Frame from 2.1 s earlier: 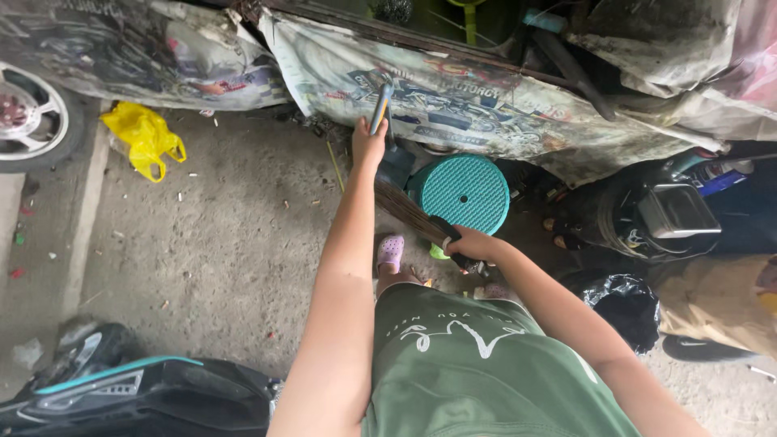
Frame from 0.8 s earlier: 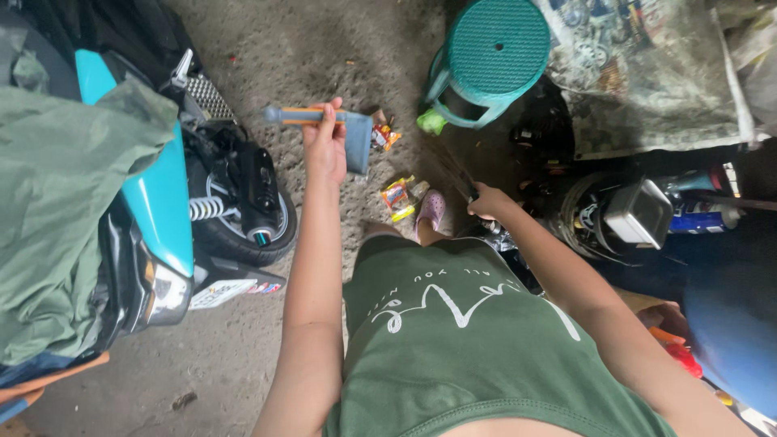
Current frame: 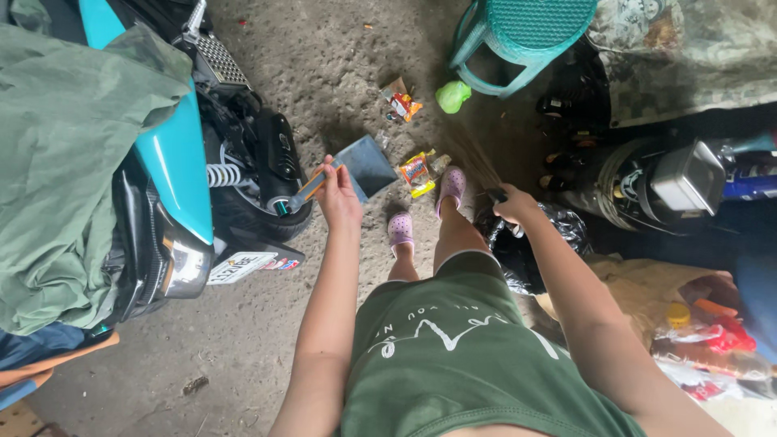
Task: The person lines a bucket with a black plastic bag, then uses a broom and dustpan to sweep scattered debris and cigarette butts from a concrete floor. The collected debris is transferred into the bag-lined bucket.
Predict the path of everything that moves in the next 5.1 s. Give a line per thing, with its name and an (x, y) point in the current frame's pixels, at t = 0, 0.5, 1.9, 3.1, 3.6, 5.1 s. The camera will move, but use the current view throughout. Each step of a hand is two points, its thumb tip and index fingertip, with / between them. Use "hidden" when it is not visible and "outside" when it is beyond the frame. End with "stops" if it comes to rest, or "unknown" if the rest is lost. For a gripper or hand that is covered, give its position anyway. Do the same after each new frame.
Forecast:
blue long-handled dustpan: (362, 169) (345, 153) (333, 187) (329, 204) (329, 196) (342, 240)
brown stick broom: (477, 161) (469, 125) (411, 148) (372, 187) (408, 134) (430, 207)
light green crumpled plastic: (453, 96) (449, 93) (391, 137) (346, 195) (352, 203) (352, 203)
orange and red snack wrapper: (402, 102) (402, 102) (402, 102) (330, 177) (357, 166) (357, 166)
left hand: (325, 167)/(323, 164) (335, 169)/(338, 165) (333, 209)/(328, 208) (329, 232)/(325, 231) (328, 233)/(325, 232) (319, 277)/(316, 275)
right hand: (497, 211)/(502, 183) (477, 169)/(481, 143) (437, 195)/(440, 177) (420, 211)/(407, 192) (437, 174)/(437, 157) (466, 255)/(463, 220)

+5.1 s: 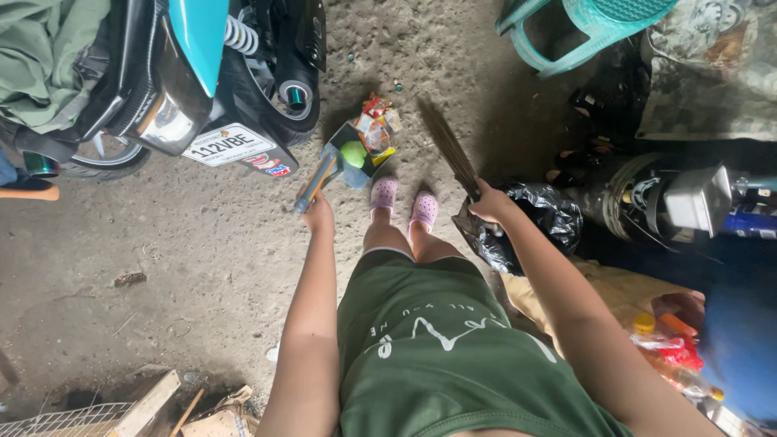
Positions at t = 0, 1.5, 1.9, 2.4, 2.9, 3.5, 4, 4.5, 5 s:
blue long-handled dustpan: (350, 155) (468, 220) (617, 375) (664, 396) (671, 408) (476, 298) (376, 187) (360, 182) (337, 197)
brown stick broom: (450, 151) (518, 258) (616, 363) (639, 385) (620, 386) (548, 259) (478, 187) (434, 200) (387, 204)
light green crumpled plastic: (353, 153) (471, 221) (615, 373) (660, 406) (515, 234) stops
yellow snack wrapper: (378, 143) (491, 220) (598, 343) hidden hidden hidden hidden hidden hidden
left hand: (315, 186)/(312, 184) (382, 234)/(388, 232) (600, 392)/(580, 376) (660, 431)/(643, 421) outside/(625, 431) (432, 321)/(426, 313) (360, 200)/(356, 198) (336, 221)/(333, 220) (332, 228)/(327, 226)
right hand: (473, 210)/(479, 175) (543, 347)/(544, 293) (632, 436)/(637, 383) outside/(660, 421) outside/(634, 408) (561, 336)/(576, 292) (466, 226)/(476, 208) (465, 253)/(466, 220) (423, 242)/(417, 218)

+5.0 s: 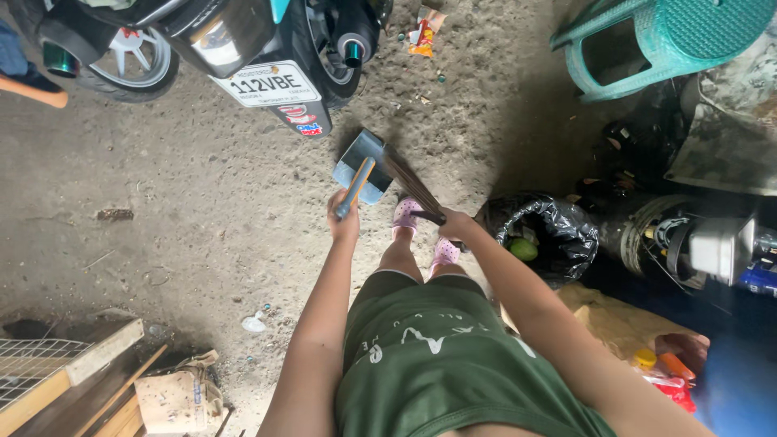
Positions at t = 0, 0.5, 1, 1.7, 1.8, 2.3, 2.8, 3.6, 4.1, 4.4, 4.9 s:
blue long-handled dustpan: (365, 166) (362, 145) (361, 138) (354, 148) (347, 156) (335, 170) (389, 114) (400, 63) (393, 74) (395, 77) (458, 83)
brown stick broom: (412, 187) (477, 97) (428, 149) (413, 117) (410, 99) (387, 172) (483, 49) (463, 15) (424, 85) (425, 91) (485, 125)
orange and red snack wrapper: (425, 33) (425, 33) (425, 33) (425, 33) (425, 33) (425, 33) (425, 33) (425, 33) (382, 92) (383, 88) (444, 79)
left hand: (354, 197)/(348, 194) (353, 184)/(348, 182) (360, 165)/(355, 163) (341, 190)/(335, 191) (337, 196)/(332, 198) (329, 199)/(330, 203) (364, 140)/(361, 145) (384, 110)/(382, 115) (386, 106)/(383, 110) (380, 114)/(377, 118) (415, 126)/(413, 122)
right hand: (441, 233)/(438, 208) (485, 158)/(494, 123) (482, 190)/(470, 157) (457, 165)/(451, 130) (445, 148)/(441, 113) (445, 198)/(427, 172) (518, 115)/(521, 83) (516, 63)/(502, 32) (457, 117)/(456, 104) (461, 129)/(461, 119) (490, 194)/(505, 166)

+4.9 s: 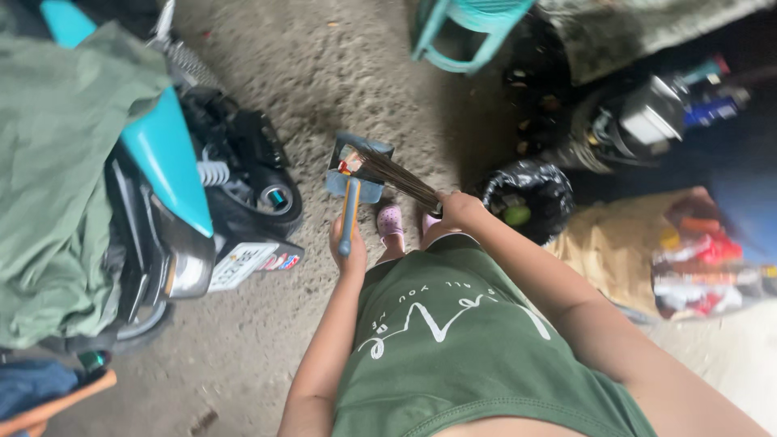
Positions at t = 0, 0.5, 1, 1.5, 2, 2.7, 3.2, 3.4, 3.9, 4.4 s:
blue long-handled dustpan: (358, 170) (459, 195) (636, 273) (678, 291) (662, 266) (671, 278) (668, 281) (671, 282) (658, 282) (656, 286)
brown stick broom: (399, 180) (500, 213) (652, 276) (678, 276) (698, 285) (692, 298) (665, 295) (633, 286) (621, 268) (619, 271)
orange and red snack wrapper: (352, 160) (434, 172) (541, 205) (585, 213) (564, 198) (525, 190) (522, 202) (514, 194) stops
left hand: (353, 221)/(349, 218) (432, 199)/(429, 192) (640, 288)/(617, 298) (722, 362)/(718, 362) (693, 367)/(691, 361) (693, 345)/(678, 360) (685, 347)/(670, 364) (692, 355)/(676, 371) (682, 348)/(668, 365) (679, 341)/(669, 360)
right hand: (441, 224)/(437, 194) (545, 263)/(533, 230) (722, 335)/(695, 289) (729, 353)/(717, 310) (749, 357)/(738, 312) (763, 366)/(744, 322) (728, 354)/(703, 313) (699, 341)/(673, 299) (688, 330)/(674, 288) (694, 334)/(676, 292)

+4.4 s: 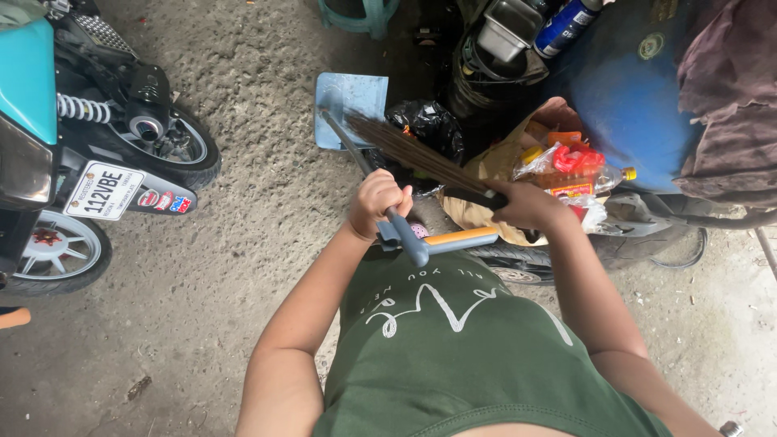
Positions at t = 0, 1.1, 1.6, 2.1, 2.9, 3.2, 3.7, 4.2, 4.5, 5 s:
blue long-handled dustpan: (350, 112) (255, 63) (296, 17) outside outside outside (300, 10) (253, 11) outside outside
brown stick broom: (419, 158) (359, 80) (389, 40) outside outside (390, 41) (348, 73) (277, 22) outside outside
left hand: (411, 188)/(392, 204) (210, 28)/(221, 45) (273, 26)/(274, 30) (294, 23)/(293, 19) (299, 29)/(299, 25) (288, 23)/(289, 21) (280, 41)/(280, 42) (204, 31)/(215, 52) outside/(175, 13) outside
right hand: (499, 220)/(487, 181) (372, 108)/(365, 120) (381, 78)/(383, 86) (412, 15)/(437, 2) (407, 34)/(419, 26) (397, 85)/(412, 69) (367, 112)/(377, 95) (310, 63)/(322, 43) (275, 22)/outside outside

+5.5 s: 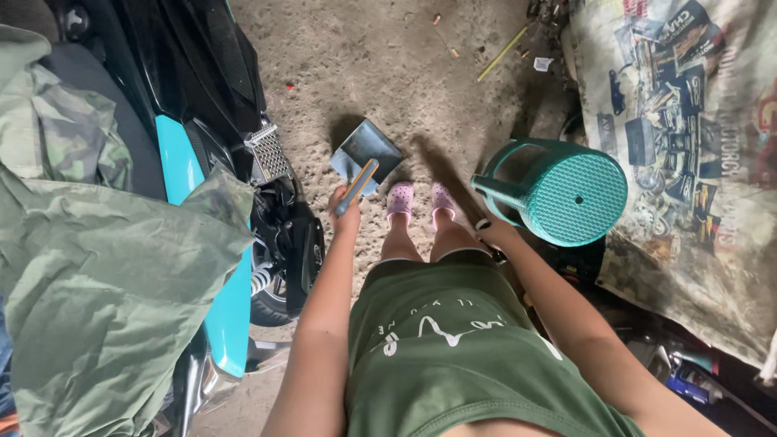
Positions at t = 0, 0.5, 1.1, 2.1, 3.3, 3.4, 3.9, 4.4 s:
blue long-handled dustpan: (365, 157) (359, 157) (313, 161) (327, 143) (474, 9) (474, 13) (469, 18) (463, 26)
brown stick broom: (452, 185) (417, 194) (311, 93) (386, 114) (571, 90) (602, 89) (571, 106) (553, 90)
left hand: (350, 190)/(347, 187) (346, 190)/(345, 188) (313, 195)/(313, 201) (315, 180)/(311, 185) (451, 38)/(444, 44) (451, 42)/(445, 43) (438, 46)/(434, 49) (427, 61)/(426, 59)
right hand: (476, 238)/(484, 209) (445, 226)/(442, 203) (364, 124)/(351, 99) (423, 159)/(434, 128) (584, 144)/(590, 133) (597, 137)/(605, 134) (578, 153)/(585, 143) (559, 141)/(563, 131)

